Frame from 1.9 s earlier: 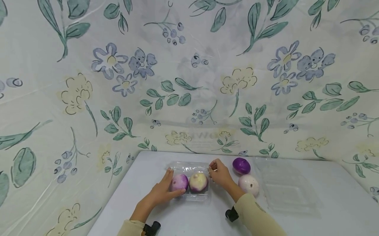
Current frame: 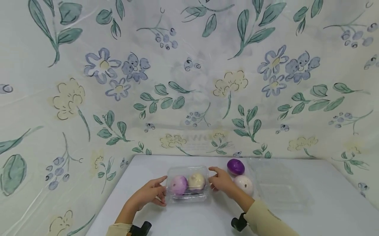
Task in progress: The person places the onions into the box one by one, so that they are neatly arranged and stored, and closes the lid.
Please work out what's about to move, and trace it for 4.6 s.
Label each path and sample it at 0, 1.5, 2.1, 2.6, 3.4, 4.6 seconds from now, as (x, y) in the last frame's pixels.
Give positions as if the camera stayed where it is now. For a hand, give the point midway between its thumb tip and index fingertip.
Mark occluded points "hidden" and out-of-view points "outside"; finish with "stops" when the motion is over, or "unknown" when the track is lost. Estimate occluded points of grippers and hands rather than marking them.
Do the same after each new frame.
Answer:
clear plastic clamshell box with two onions: (188, 184) (189, 184) (189, 179) (189, 174) stops
left hand: (158, 181) (158, 178) (171, 175) (171, 169) (165, 160) (148, 161)
right hand: (199, 173) (200, 177) (188, 177) (187, 171) (199, 162) (269, 164)

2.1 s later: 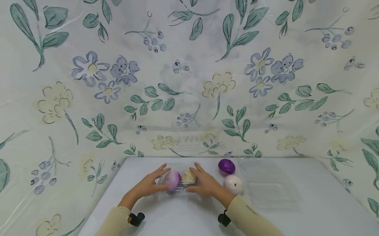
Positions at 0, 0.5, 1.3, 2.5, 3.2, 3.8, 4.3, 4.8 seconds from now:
left hand: (162, 176) (163, 170) (156, 162) (139, 162) (140, 161) (144, 154) (156, 152) (170, 151)
right hand: (179, 177) (178, 172) (190, 163) (258, 163) (266, 167) (262, 171) (263, 179) (267, 183)

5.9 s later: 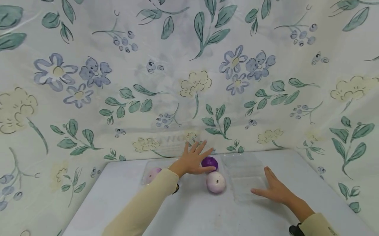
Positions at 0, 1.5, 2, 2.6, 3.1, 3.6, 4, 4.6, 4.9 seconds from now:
left hand: (203, 157) (219, 173) (219, 177) (215, 182) (213, 182) (213, 182) (213, 182) (210, 180) (208, 179)

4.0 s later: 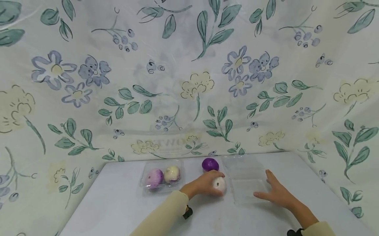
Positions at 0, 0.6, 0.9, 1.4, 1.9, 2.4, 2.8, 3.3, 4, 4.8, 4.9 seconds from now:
pale white-pink onion: (217, 185) (214, 183) (213, 182) (213, 176) (215, 171) (220, 171) (226, 171) (231, 170) (243, 174) (250, 179) (250, 181)
left hand: (213, 184) (211, 182) (208, 181) (209, 176) (212, 169) (217, 170) (223, 170) (228, 169) (237, 174) (242, 177) (243, 179)

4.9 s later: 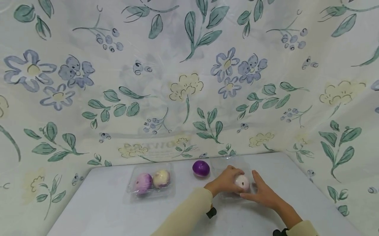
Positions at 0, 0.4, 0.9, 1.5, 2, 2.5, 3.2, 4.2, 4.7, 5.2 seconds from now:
left hand: (234, 181) (234, 181) (235, 181) (234, 182) (234, 182) (234, 176) (219, 158) (206, 153) (202, 153) (197, 155)

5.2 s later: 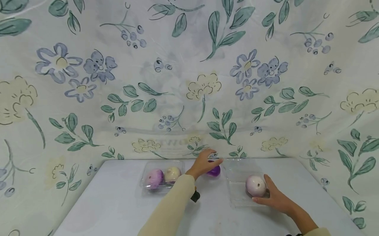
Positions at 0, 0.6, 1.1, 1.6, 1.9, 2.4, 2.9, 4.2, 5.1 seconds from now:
left hand: (209, 155) (211, 158) (211, 162) (210, 166) (211, 168) (213, 172) (212, 172) (211, 173) (212, 165)

